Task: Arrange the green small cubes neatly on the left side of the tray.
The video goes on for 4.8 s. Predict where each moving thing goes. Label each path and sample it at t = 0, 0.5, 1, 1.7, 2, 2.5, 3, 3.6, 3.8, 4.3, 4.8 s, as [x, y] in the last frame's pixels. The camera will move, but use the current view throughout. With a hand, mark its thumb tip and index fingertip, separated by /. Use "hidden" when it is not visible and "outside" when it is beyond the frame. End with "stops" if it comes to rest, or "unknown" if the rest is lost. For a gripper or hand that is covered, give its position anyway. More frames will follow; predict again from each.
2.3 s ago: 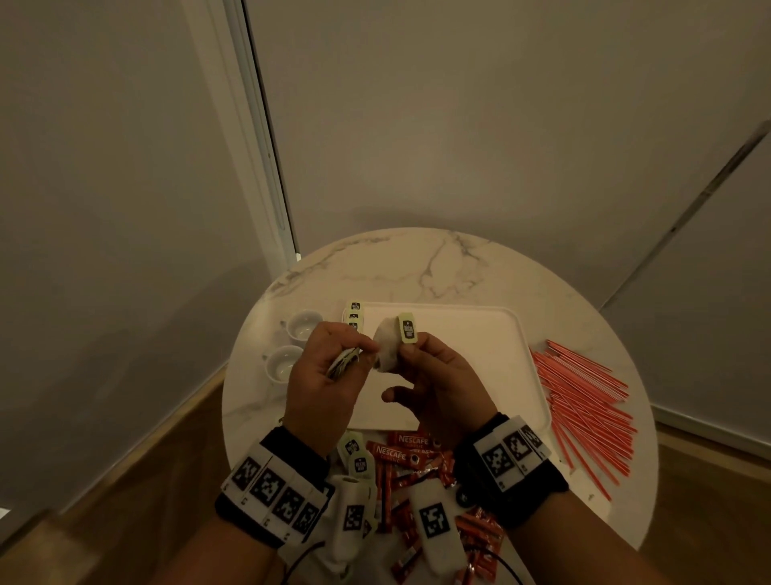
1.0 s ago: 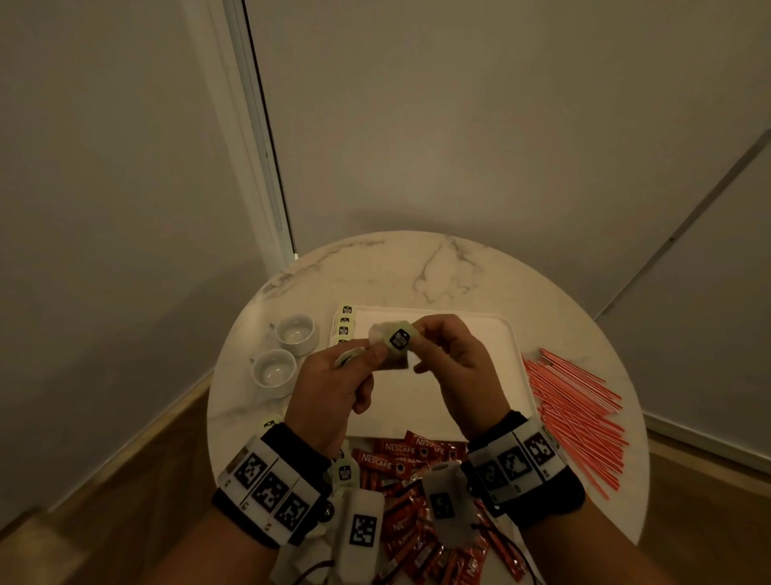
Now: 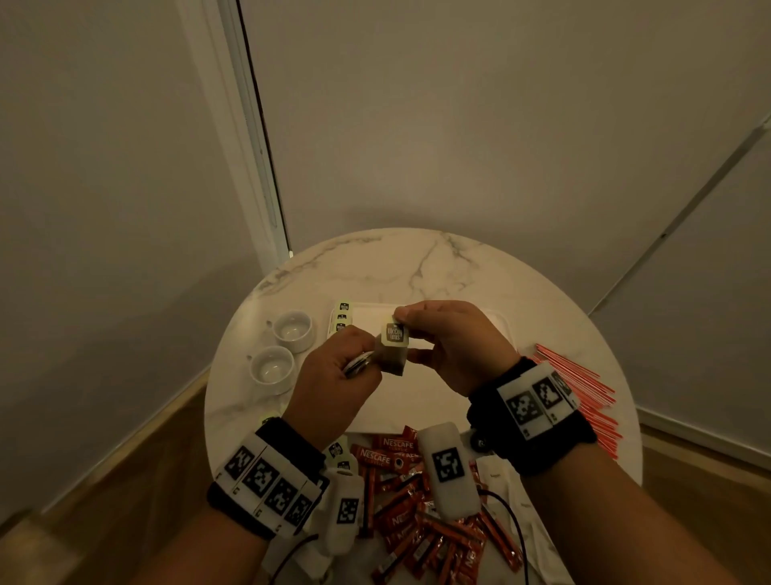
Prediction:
green-tagged tea bag: [393, 346] [382, 335] [380, 332] [374, 328] [381, 332] [384, 332] [380, 328] [385, 331] [382, 326] [368, 334] [340, 366]
left hand: [375, 360]/[391, 358] [373, 336]/[383, 333] [367, 329]/[375, 349] [359, 330]/[377, 337] [376, 336]/[387, 328] [376, 338]/[394, 333] [378, 325]/[384, 345] [376, 322]/[382, 342] [373, 324]/[388, 340] [368, 350]/[376, 348] [337, 392]/[335, 373]
right hand: [397, 313]/[394, 323] [409, 301]/[407, 310] [376, 296]/[379, 309] [389, 310]/[392, 318] [396, 314]/[389, 320] [397, 321]/[396, 331] [388, 317]/[392, 327] [403, 319]/[400, 303] [388, 315]/[395, 304] [373, 322]/[375, 323] [344, 357]/[345, 356]

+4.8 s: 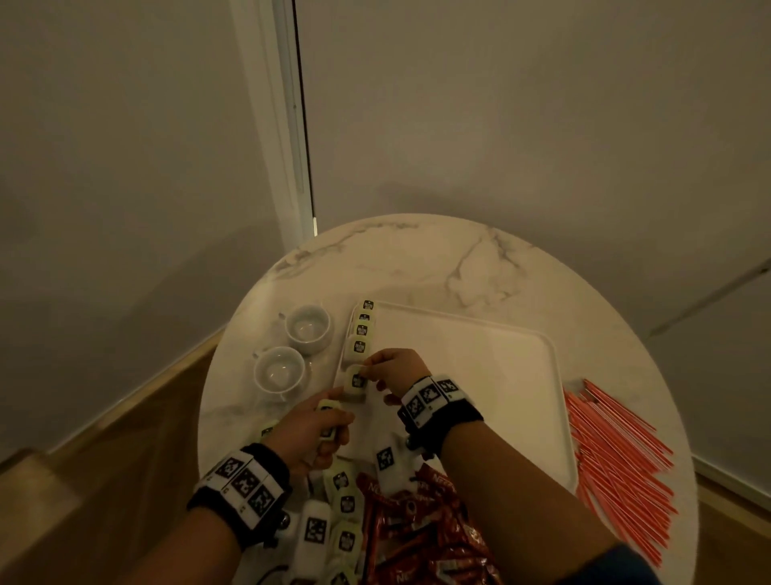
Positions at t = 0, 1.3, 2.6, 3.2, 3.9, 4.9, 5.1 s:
green-tagged tea bag: [357, 381] [353, 363] hidden hidden hidden hidden hidden
green-tagged tea bag: hidden hidden [412, 396] [426, 388] [441, 391] [423, 395] [419, 393]
green-tagged tea bag: hidden hidden [335, 383] [363, 411] [371, 418] [362, 404] [372, 401]
left hand: [351, 415]/[351, 389] [350, 404]/[342, 380] [373, 386]/[369, 379] [407, 402]/[412, 400] [410, 401]/[411, 403] [413, 395]/[413, 389] [413, 383]/[427, 398]
right hand: [362, 371]/[364, 370] [355, 363]/[366, 375] [406, 409]/[416, 417] [427, 404]/[433, 403] [444, 413]/[434, 404] [435, 416]/[435, 419] [434, 409]/[430, 411]

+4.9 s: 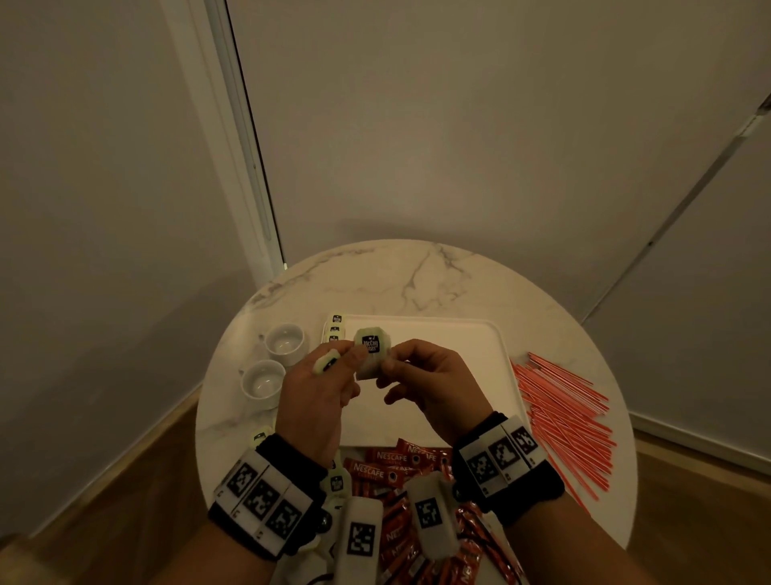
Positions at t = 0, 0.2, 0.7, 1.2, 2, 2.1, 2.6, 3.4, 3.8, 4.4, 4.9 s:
green-tagged tea bag: [371, 350] [369, 351] [373, 334] [361, 332] [368, 353] [364, 353] [348, 358] [328, 380] stops
green-tagged tea bag: [326, 362] [335, 362] [330, 359] [321, 353] [338, 378] [335, 378] [318, 378] [308, 407] [311, 407] [315, 403] [317, 405]
left hand: [361, 346]/[365, 349] [363, 342]/[377, 355] [357, 327]/[370, 335] [349, 330]/[365, 333] [362, 371]/[372, 370] [362, 372]/[372, 367] [343, 371]/[347, 370] [323, 402]/[330, 390] stops
right hand: [384, 365]/[383, 367] [381, 360]/[381, 365] [388, 354]/[387, 343] [383, 362]/[384, 354] [370, 334]/[372, 338] [366, 335]/[370, 339] [349, 342]/[350, 344] [331, 374]/[332, 371] [330, 370]/[337, 363] [334, 384]/[343, 378] [334, 389]/[341, 383]

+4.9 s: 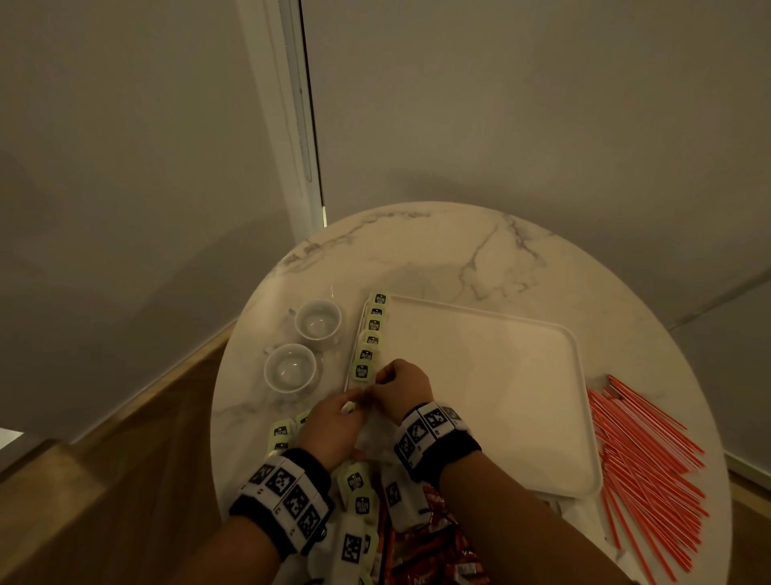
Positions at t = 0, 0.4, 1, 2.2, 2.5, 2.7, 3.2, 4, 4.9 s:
green-tagged tea bag: [348, 408] [347, 408] [379, 412] [451, 382] [443, 374] [445, 372] [451, 379] [439, 397] [359, 395]
left hand: [359, 411]/[369, 385] [360, 409]/[366, 388] [380, 417]/[398, 353] [423, 391]/[420, 393] [420, 380]/[447, 379] [442, 371]/[463, 367] [446, 373]/[454, 350] [448, 413]/[462, 419] [337, 436]/[359, 418]
right hand: [368, 386]/[378, 380] [366, 390]/[380, 382] [391, 392]/[395, 391] [455, 414]/[479, 386] [454, 401]/[464, 388] [459, 399]/[466, 380] [480, 404]/[481, 397] [440, 378]/[448, 384] [361, 385]/[364, 385]

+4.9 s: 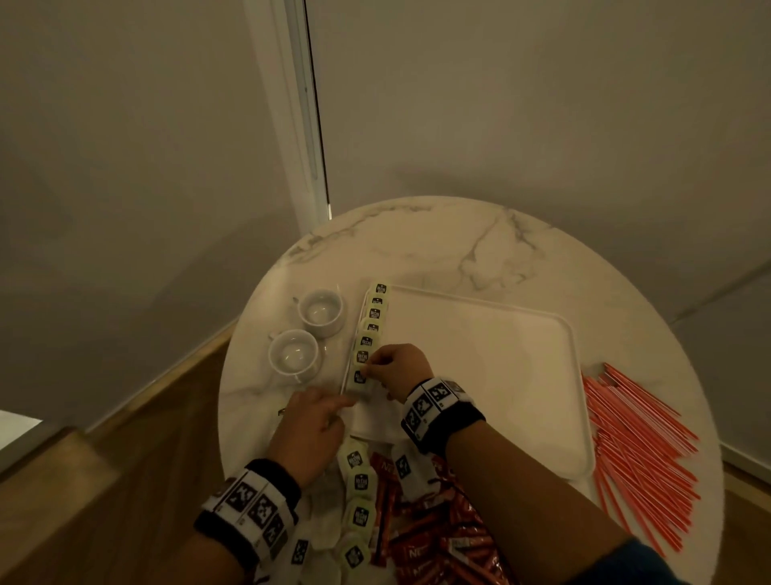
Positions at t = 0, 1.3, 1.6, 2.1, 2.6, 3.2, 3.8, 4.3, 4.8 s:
green-tagged tea bag: [354, 458] [354, 458] [354, 458] [372, 462] [423, 376] [430, 368] [435, 389] [428, 366] [399, 390]
left hand: [338, 416]/[359, 399] [348, 419]/[359, 397] [345, 465]/[348, 427] [377, 457]/[381, 426] [407, 379]/[414, 384] [404, 379]/[401, 375] [425, 375]/[443, 377] [427, 398]/[450, 385] [397, 426]/[416, 407]
right hand: [361, 369]/[364, 370] [365, 381]/[378, 393] [367, 472]/[378, 459] [383, 466]/[390, 475] [422, 412]/[428, 397] [430, 403]/[429, 387] [444, 358]/[443, 363] [439, 333]/[438, 345] [397, 366]/[404, 374]

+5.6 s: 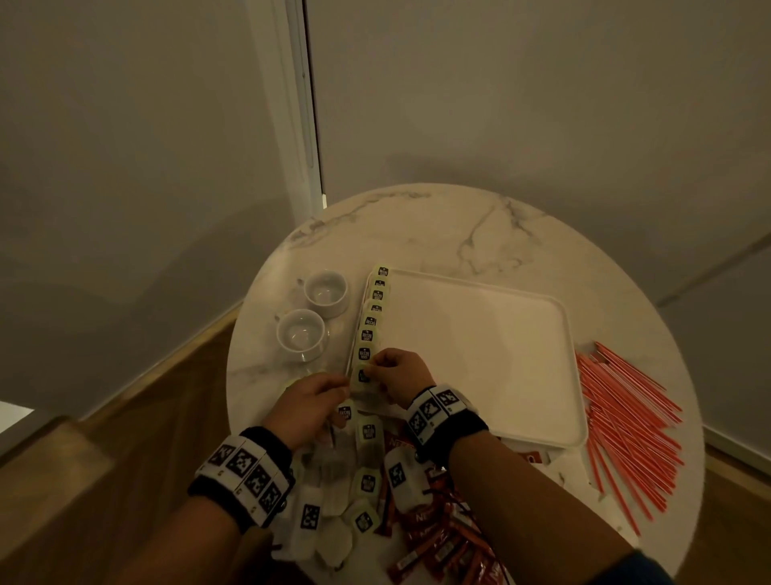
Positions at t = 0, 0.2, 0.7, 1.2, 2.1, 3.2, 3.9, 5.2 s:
green-tagged tea bag: [369, 435] [369, 435] [369, 435] [369, 435] [373, 440] [444, 341] [446, 284] [418, 287]
left hand: [345, 389]/[352, 380] [342, 394]/[357, 380] [347, 403]/[362, 388] [346, 403]/[359, 392] [363, 420]/[369, 407] [417, 343]/[431, 349] [421, 290]/[420, 285] [415, 314]/[429, 305]
right hand: [364, 371]/[368, 370] [362, 370]/[367, 367] [382, 380]/[387, 373] [382, 379]/[387, 373] [380, 429]/[383, 436] [449, 366]/[446, 352] [446, 306]/[451, 284] [428, 273]/[429, 276]

